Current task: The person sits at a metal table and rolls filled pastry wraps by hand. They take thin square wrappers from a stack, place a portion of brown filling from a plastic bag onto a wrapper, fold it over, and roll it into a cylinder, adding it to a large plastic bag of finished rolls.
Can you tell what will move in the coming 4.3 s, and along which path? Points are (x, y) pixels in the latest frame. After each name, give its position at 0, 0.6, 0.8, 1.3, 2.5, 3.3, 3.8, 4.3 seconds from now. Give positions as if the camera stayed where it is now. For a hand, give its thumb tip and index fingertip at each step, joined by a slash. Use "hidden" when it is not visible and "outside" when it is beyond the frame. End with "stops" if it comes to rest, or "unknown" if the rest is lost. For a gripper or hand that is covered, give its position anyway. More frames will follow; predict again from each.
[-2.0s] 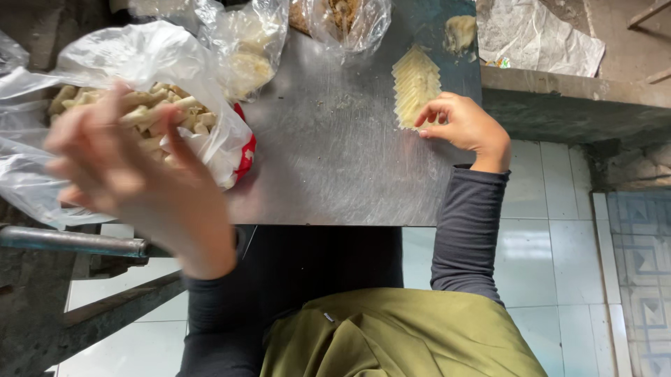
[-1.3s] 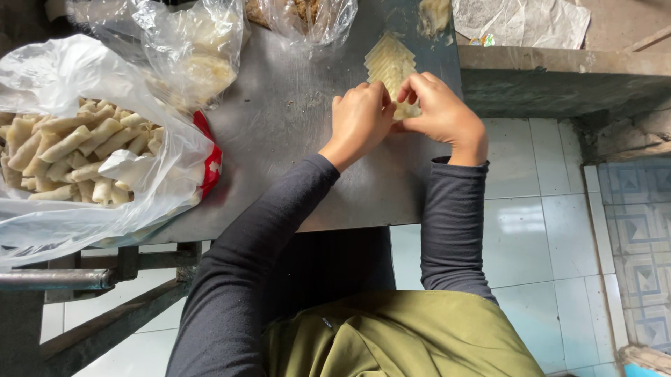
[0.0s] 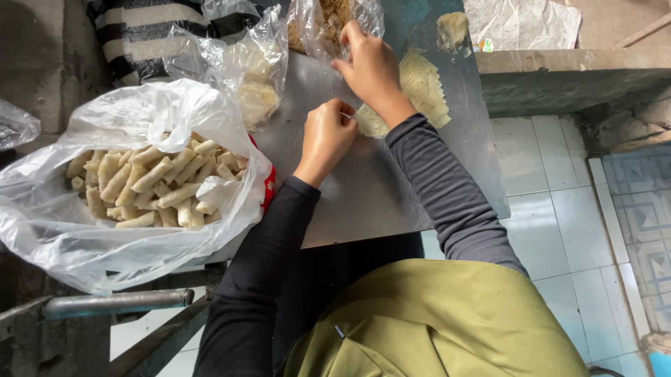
small clear plastic spoon: hidden (350, 11) (351, 16) (381, 39) (407, 105) hidden hidden hidden
left hand: (348, 119)/(348, 112) (356, 119)/(352, 118) (355, 119)/(353, 118) (347, 120)/(349, 112) (351, 125)/(353, 113) (361, 126)/(358, 122) (364, 140)/(361, 129) (361, 132)/(357, 128)
right hand: (336, 60)/(346, 41) outside outside (419, 32)/(410, 32) (432, 108)/(425, 104) (387, 130)/(395, 125) (377, 131)/(376, 119) (374, 127)/(371, 123)

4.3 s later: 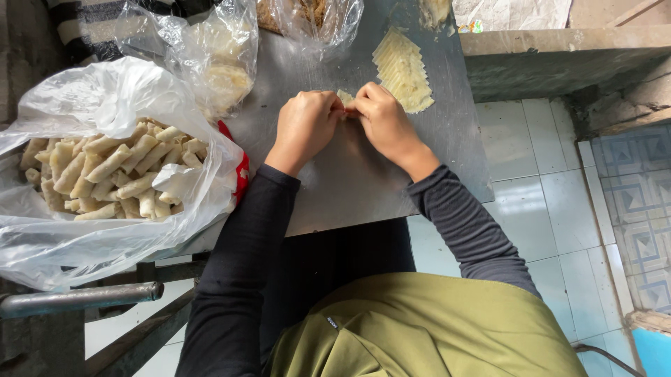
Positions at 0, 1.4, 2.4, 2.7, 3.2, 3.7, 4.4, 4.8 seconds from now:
thin pale pastry wrapper: (345, 104) (343, 99) (337, 74) (343, 84) (135, 157) hidden hidden hidden
left hand: (340, 117)/(335, 113) (341, 109)/(338, 106) (325, 65)/(320, 64) (343, 82)/(333, 76) (142, 165)/(131, 174) (372, 121)/(378, 115) (382, 105)/(380, 98) (386, 94)/(380, 84)
right hand: (354, 112)/(350, 108) (353, 107)/(357, 102) (337, 63)/(349, 57) (397, 50)/(406, 45) (422, 65)/(427, 66) (413, 111)/(409, 98) (402, 113)/(406, 97) (417, 82)/(424, 76)

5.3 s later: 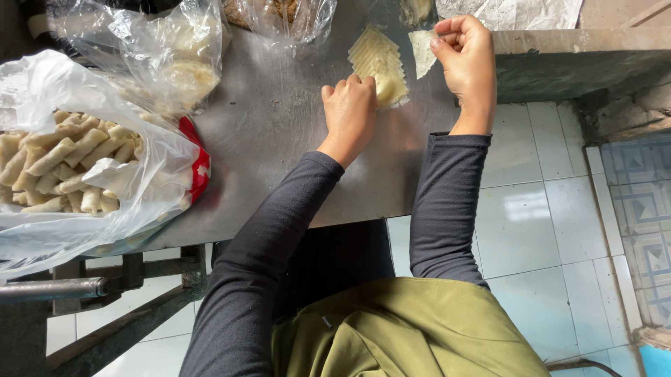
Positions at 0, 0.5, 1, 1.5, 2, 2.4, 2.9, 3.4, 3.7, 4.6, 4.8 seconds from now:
thin pale pastry wrapper: (384, 90) (356, 103) (311, 113) (301, 115) stops
thin pale pastry wrapper: (423, 51) (407, 50) (332, 113) (293, 108) stops
small clear plastic spoon: hidden hidden hidden hidden hidden (288, 2) (289, 14) outside outside (322, 105) (310, 113)
left hand: (368, 99)/(366, 93) (337, 88)/(341, 74) (294, 107)/(282, 98) (274, 109)/(270, 97) (273, 109)/(272, 98) (275, 109)/(271, 98) (278, 109)/(270, 97) (278, 110)/(271, 99) (274, 110)/(270, 99) (268, 111)/(268, 99) (268, 109)/(267, 98)
right hand: (431, 42)/(437, 31) (411, 42)/(415, 28) (353, 108)/(357, 93) (311, 57)/(317, 37) (280, 27)/(280, 14) outside (296, 31)/(301, 19) outside outside (347, 96)/(339, 96) (329, 115)/(322, 110)

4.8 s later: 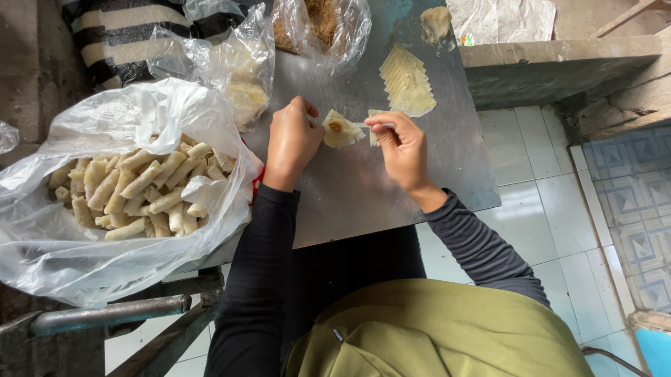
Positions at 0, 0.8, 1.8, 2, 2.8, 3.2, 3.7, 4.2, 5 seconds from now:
thin pale pastry wrapper: (341, 130) (340, 129) (336, 125) (335, 126) (336, 123) (336, 126) (333, 122) (332, 120) (333, 115)
small clear plastic spoon: (358, 126) (355, 37) (326, 30) stops
left hand: (312, 124)/(311, 114) (315, 118)/(314, 110) (327, 127)/(323, 113) (323, 126)/(322, 115) (330, 133)/(327, 130) (326, 124)/(326, 121) (328, 127)/(325, 129) (331, 128)/(326, 123) (327, 121)/(325, 122)
right hand: (376, 127)/(370, 123) (372, 58)/(365, 43) (344, 137)/(346, 125) (344, 141)/(340, 124) (340, 148)/(339, 133) (340, 121)/(338, 119) (341, 131)/(343, 127) (339, 127)/(345, 121) (339, 118)/(344, 115)

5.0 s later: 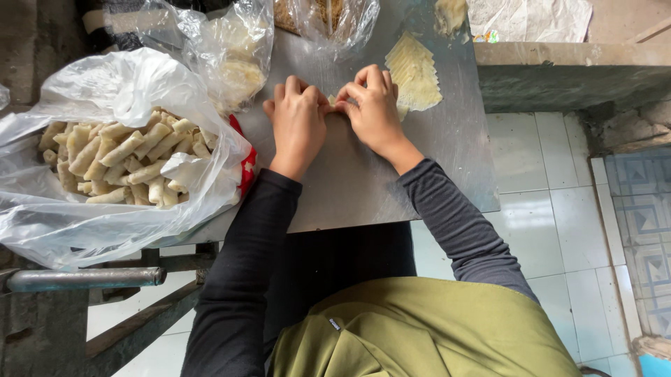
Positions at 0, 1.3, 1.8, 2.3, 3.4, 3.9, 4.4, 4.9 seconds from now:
thin pale pastry wrapper: (332, 104) (130, 138) (134, 166) stops
thin pale pastry wrapper: (401, 111) (355, 107) (343, 111) stops
small clear plastic spoon: (329, 17) (329, 17) (329, 17) hidden outside outside outside (362, 83)
left hand: (324, 109)/(322, 110) (135, 145)/(113, 156) (332, 114)/(311, 111) (331, 123)/(311, 116) (331, 108)/(320, 101) (325, 108)/(316, 101) (322, 109)/(313, 102) (314, 113)/(313, 103)
right hand: (337, 106)/(342, 104) (350, 100)/(353, 96) (374, 47)/(374, 48) (330, 40)/(324, 21) outside outside outside (400, 70)/(388, 73)

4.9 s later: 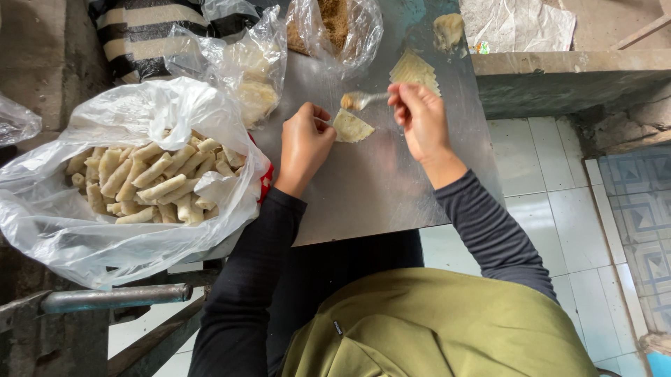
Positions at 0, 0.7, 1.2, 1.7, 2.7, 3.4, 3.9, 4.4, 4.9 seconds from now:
thin pale pastry wrapper: (351, 127) (351, 126) (352, 127) (354, 126) (348, 121) (347, 120) (345, 115) (345, 112) (342, 107)
small clear plastic spoon: (370, 98) (363, 137) (379, 34) (338, 32) stops
left hand: (325, 128)/(323, 119) (326, 126)/(321, 116) (326, 125)/(329, 117) (342, 132)/(337, 125) (343, 131)/(341, 129) (346, 128)/(337, 128) (345, 121)/(335, 119) (338, 113)/(333, 112) (333, 107)/(327, 106)
right hand: (405, 86)/(394, 89) (388, 148)/(376, 144) (391, 53)/(385, 32) (371, 128)/(380, 118) (354, 136)/(349, 126) (356, 128)/(358, 120) (347, 119)/(357, 115) (349, 111)/(355, 108) (346, 102)/(349, 99)

